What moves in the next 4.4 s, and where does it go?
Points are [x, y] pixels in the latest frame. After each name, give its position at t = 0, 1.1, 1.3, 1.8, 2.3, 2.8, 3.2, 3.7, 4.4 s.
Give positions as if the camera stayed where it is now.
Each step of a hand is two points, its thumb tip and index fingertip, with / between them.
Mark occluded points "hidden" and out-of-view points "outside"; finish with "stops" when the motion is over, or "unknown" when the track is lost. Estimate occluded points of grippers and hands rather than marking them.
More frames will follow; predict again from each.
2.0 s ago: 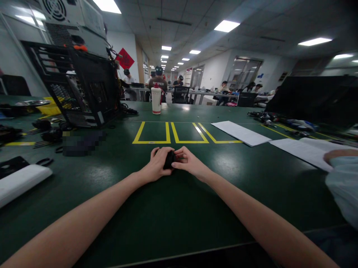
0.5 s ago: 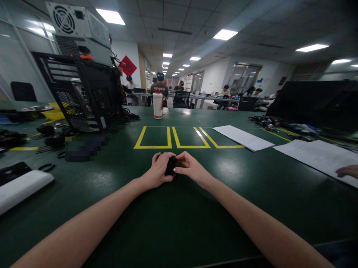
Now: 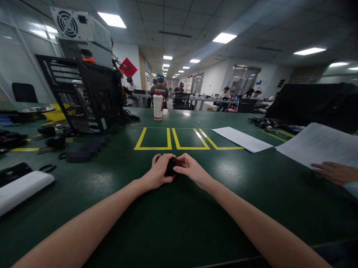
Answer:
left hand: [173, 176]/[177, 159] [174, 176]/[177, 159] [173, 176]/[177, 159] [173, 176]/[177, 158] [173, 176]/[177, 159] [174, 176]/[176, 158] [172, 177]/[176, 159] [172, 175]/[176, 158] [173, 168]/[171, 154]

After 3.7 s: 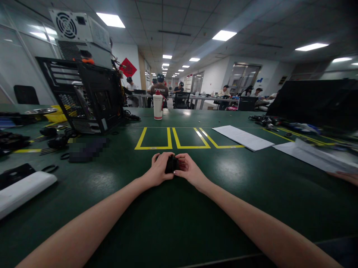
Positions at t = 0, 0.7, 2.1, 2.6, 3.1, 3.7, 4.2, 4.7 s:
black computer mouse: [171, 164] [168, 161] hidden hidden [105, 204] [179, 153] [179, 159] [177, 159]

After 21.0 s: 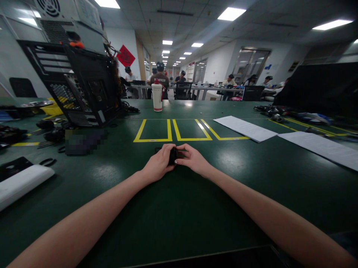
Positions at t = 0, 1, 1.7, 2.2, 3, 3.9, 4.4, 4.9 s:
black computer mouse: [172, 156] [172, 156] [172, 156] [168, 153] [181, 188] hidden hidden [94, 185]
left hand: [173, 165]/[177, 148] [174, 164]/[177, 147] [174, 164]/[177, 147] [173, 161]/[170, 145] [172, 201]/[188, 175] unknown
right hand: [177, 163]/[176, 150] [177, 158]/[177, 151] [178, 161]/[179, 152] [183, 162]/[184, 149] [181, 204]/[178, 162] [221, 197]/[217, 186] [234, 194]/[231, 184] [206, 192]/[197, 182]

